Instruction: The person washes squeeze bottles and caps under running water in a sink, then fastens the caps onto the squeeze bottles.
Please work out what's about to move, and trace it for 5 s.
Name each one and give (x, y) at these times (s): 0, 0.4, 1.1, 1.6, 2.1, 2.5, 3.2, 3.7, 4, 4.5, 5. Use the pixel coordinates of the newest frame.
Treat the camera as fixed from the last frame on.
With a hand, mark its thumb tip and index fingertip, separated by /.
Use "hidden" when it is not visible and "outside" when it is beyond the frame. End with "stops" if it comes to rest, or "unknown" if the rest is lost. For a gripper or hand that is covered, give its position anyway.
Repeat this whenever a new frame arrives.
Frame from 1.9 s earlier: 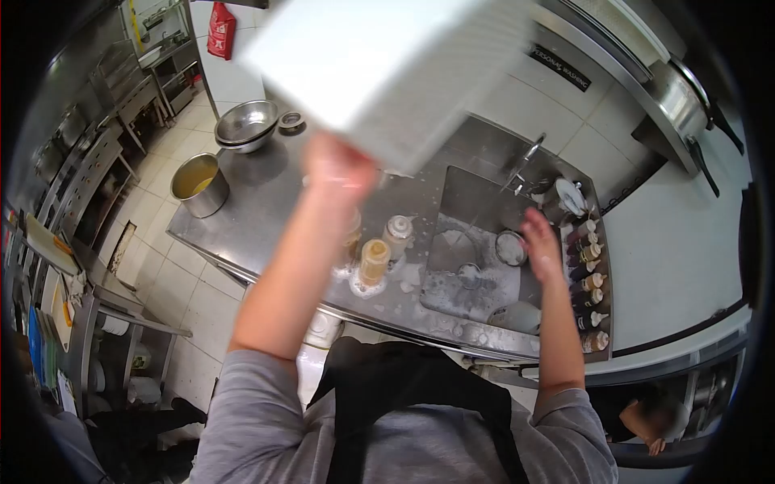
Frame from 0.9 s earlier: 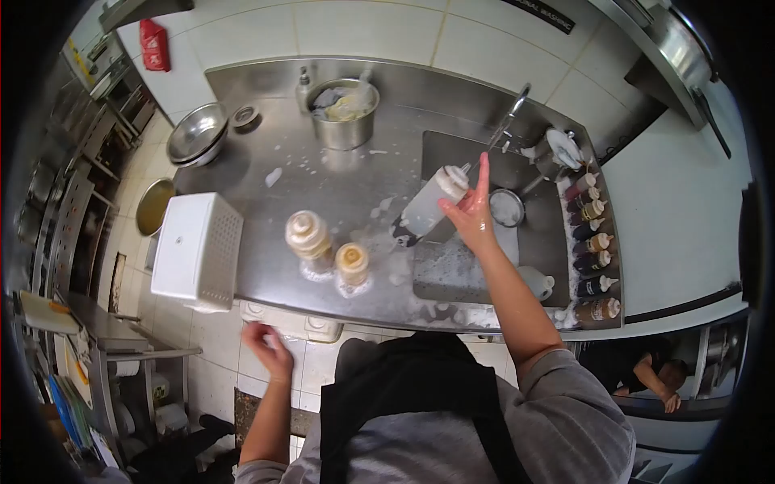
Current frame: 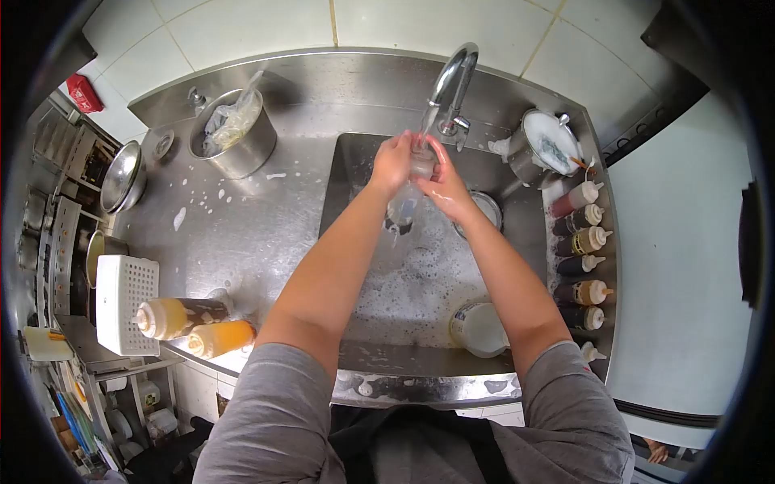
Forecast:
clear squeeze bottle with a little dark sauce: (406, 196) (413, 178) (412, 157) (418, 159) (400, 187) (411, 186) (370, 279) (361, 281) (358, 281) (362, 313) (294, 339)
clear nozzle cap: (421, 157) (427, 133) (434, 123) (437, 118) (399, 140) (430, 173) (412, 285) (404, 285) (401, 287) (409, 306) (417, 205)
left hand: (401, 131)/(410, 136) (403, 163)/(414, 177) (415, 174)/(395, 154) (396, 145)/(405, 152) (375, 148)/(405, 160) (424, 207)/(405, 159) (374, 291)/(389, 259) (370, 283)/(385, 260) (369, 281)/(384, 257) (369, 321)/(384, 280) (338, 353)/(331, 299)
right hand: (412, 180)/(425, 138) (414, 153)/(428, 115) (418, 123)/(439, 107) (429, 113)/(446, 99) (389, 144)/(396, 122) (407, 181)/(427, 150) (409, 266)/(399, 278) (402, 262)/(410, 247) (397, 268)/(403, 273) (424, 303)/(413, 315) (421, 200)/(434, 185)

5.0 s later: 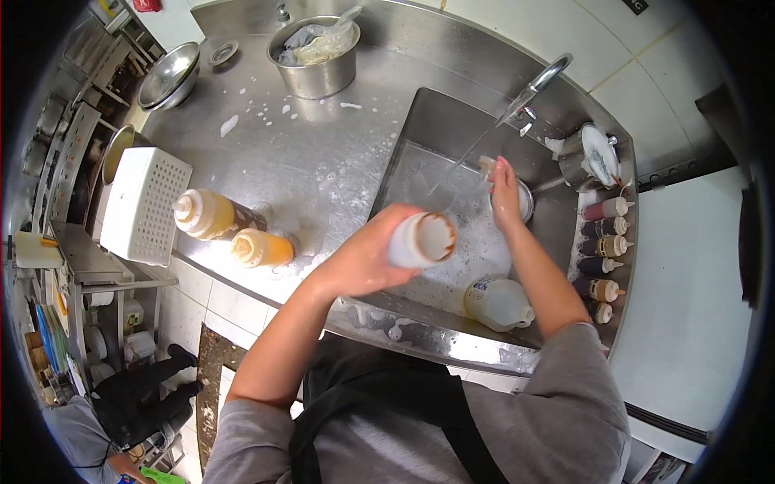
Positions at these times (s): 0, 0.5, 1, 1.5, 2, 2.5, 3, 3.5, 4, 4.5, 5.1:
clear squeeze bottle with a little dark sauce: (415, 242) (314, 323) (311, 331) (320, 337) (319, 344) (314, 352) (255, 359) (174, 229) (165, 230) stops
clear nozzle cap: (489, 168) (464, 171) (464, 151) (470, 150) (482, 134) (478, 127) (481, 169) (480, 246) (431, 274) (443, 245) (449, 233)
soapy green sponge: (602, 162) (602, 162) (602, 162) (602, 162) (602, 162) (602, 162) (602, 162) (602, 162) (602, 162) (594, 156) (459, 231)
left hand: (416, 278)/(427, 221) (339, 351)/(323, 298) (338, 354)/(315, 303) (343, 357)/(324, 309) (347, 365)/(324, 317) (342, 371)/(318, 324) (288, 372)/(249, 324) (182, 232)/(159, 220) (350, 279)/(367, 280) (430, 219)/(447, 225) (448, 212)/(462, 215)
right hand: (489, 166)/(499, 158) (456, 177)/(469, 159) (455, 160)/(468, 140) (465, 159)/(475, 135) (493, 124)/(472, 119) (470, 126)/(473, 119) (457, 222)/(456, 223) (455, 268)/(494, 223) (412, 302)/(449, 253) (586, 150)/(602, 154) (467, 249)/(464, 238)

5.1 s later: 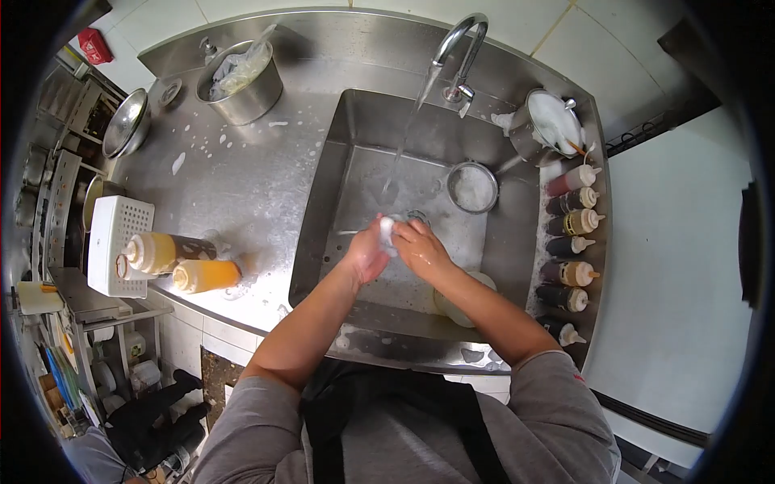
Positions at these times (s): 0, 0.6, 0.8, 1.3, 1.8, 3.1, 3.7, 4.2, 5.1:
clear nozzle cap: (384, 235) (376, 245) (374, 242) (400, 143) hidden hidden hidden (419, 86) (414, 100)
soapy green sponge: (392, 231) (385, 233) (380, 241) (554, 111) (549, 123) stops
left hand: (379, 213)/(396, 214) (376, 219)/(389, 226) (373, 214)/(384, 215) (383, 126)/(407, 125) (406, 106)/(416, 109) (427, 123)/(427, 86) (394, 80)/(423, 80) (411, 177)/(393, 158) (238, 342)/(230, 329)
right hand: (402, 249)/(397, 239) (394, 254)/(386, 249) (379, 232)/(373, 228) (545, 113)/(554, 105) (401, 86)/(397, 97) (426, 83)/(410, 88) (404, 85)/(409, 82) (403, 86)/(406, 84) (415, 93)/(416, 87)

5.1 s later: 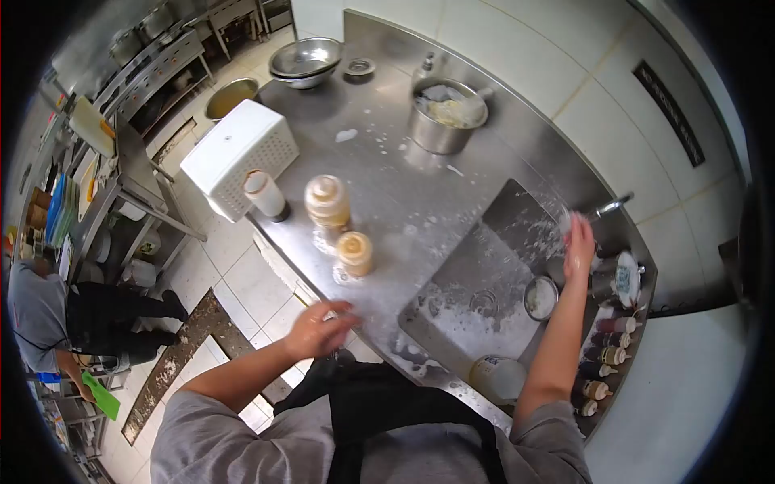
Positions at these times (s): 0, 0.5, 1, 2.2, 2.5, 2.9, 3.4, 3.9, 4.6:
clear squeeze bottle with a little dark sauce: (266, 196) (266, 196) (256, 190) (232, 201) (230, 202) (235, 202) (239, 202) (246, 202) (246, 200)
clear nozzle cap: (569, 226) (549, 318) (505, 338) (393, 199) (231, 190) (232, 193) (236, 192) (250, 194) (244, 188)
left hand: (345, 328)/(355, 314) (271, 202)/(232, 177) (264, 189)/(256, 174) (229, 231)/(206, 198) (248, 216)/(215, 179) (250, 210)/(219, 174) (251, 212)/(220, 173) stops
right hand: (575, 223)/(573, 218) (554, 319)/(548, 310) (521, 331)/(514, 336) (358, 236)/(407, 184) (243, 203)/(225, 174) (243, 205)/(226, 181) (230, 203)/(242, 174) (246, 201)/(262, 179) (242, 206)/(247, 175)

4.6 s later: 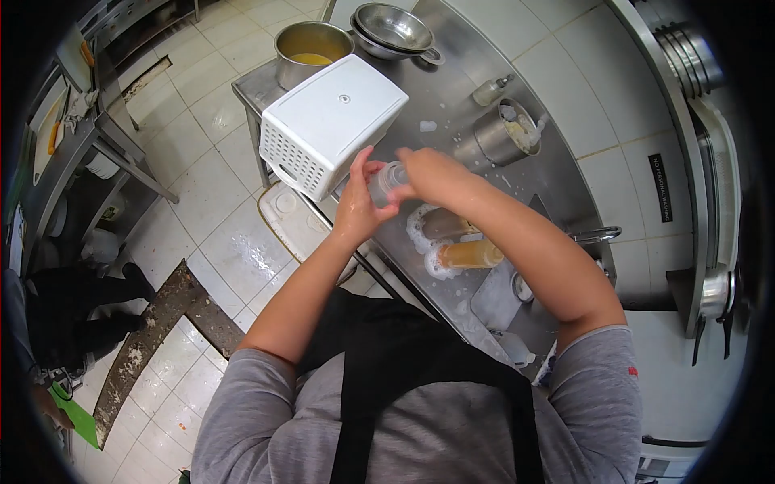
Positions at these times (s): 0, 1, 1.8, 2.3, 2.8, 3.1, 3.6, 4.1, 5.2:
small squeeze bottle of yellow sauce: (469, 254) hidden (481, 255) (564, 279) (575, 285) (568, 283) (558, 247) (563, 248) (566, 246)
small translucent nozzle cap: (494, 252) hidden (494, 253) (577, 266) (589, 278) (581, 271) (581, 234) (583, 236) (586, 241)
left hand: (399, 202)/(369, 147) (401, 206)/(385, 151) (421, 267)/(428, 251) (512, 268)/(517, 242) (569, 239)/(561, 243) (583, 240)/(577, 243) (562, 230)/(557, 237) (571, 227)/(567, 236) (562, 238)/(560, 241)
right hand: (393, 197)/(395, 159) (387, 190)/(412, 165) (474, 262)/(520, 239) (571, 269)/(583, 259) (588, 277)/(595, 272) (581, 273)/(588, 266) (581, 235)/(587, 231) (584, 235)/(591, 232) (585, 237)/(592, 239)

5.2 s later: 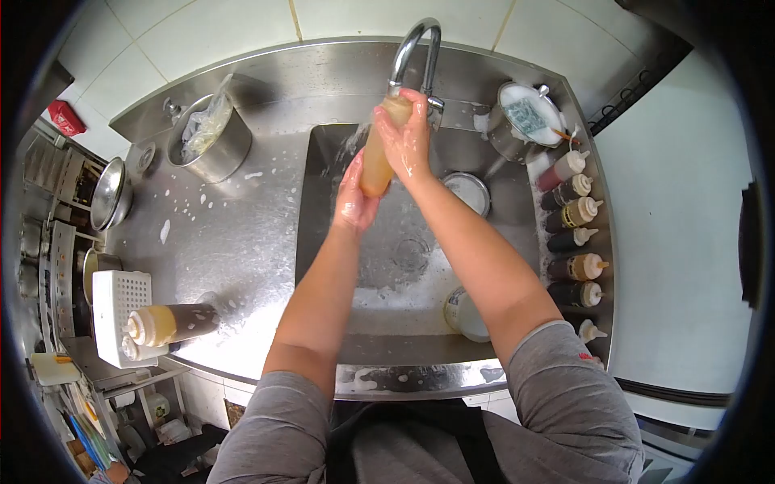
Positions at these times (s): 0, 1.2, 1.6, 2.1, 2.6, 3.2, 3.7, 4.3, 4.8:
clear squeeze bottle with a little dark sauce: (143, 350) (143, 350) (143, 350) (143, 350) (143, 350) (143, 350) (143, 350) (128, 322) (134, 311)
clear nozzle cap: (130, 348) (130, 348) (130, 348) (130, 348) (130, 348) (130, 348) (130, 348) (116, 320) (116, 310)
small squeeze bottle of yellow sauce: (383, 149) (338, 265) (314, 272) (245, 325) (194, 375) (151, 398) (152, 391) (134, 350) (139, 339)
small translucent nozzle cap: (397, 106) (304, 280) (318, 250) (388, 147) (183, 387) (119, 423) (131, 407) (118, 354) (119, 343)
left hand: (351, 154)/(373, 151) (363, 283)/(337, 231) (327, 297)/(293, 252) (260, 351)/(218, 313) (203, 404)/(171, 368) (171, 408)/(144, 379) (165, 404)/(141, 379) (137, 361)/(119, 348) (157, 364)/(137, 360)
right hand: (377, 111)/(401, 94) (341, 315)/(311, 277) (334, 272)/(308, 245) (392, 150)/(394, 144) (206, 395)/(178, 360) (132, 432)/(126, 409) (143, 414)/(124, 387) (129, 335)/(110, 312) (120, 361)/(92, 308)

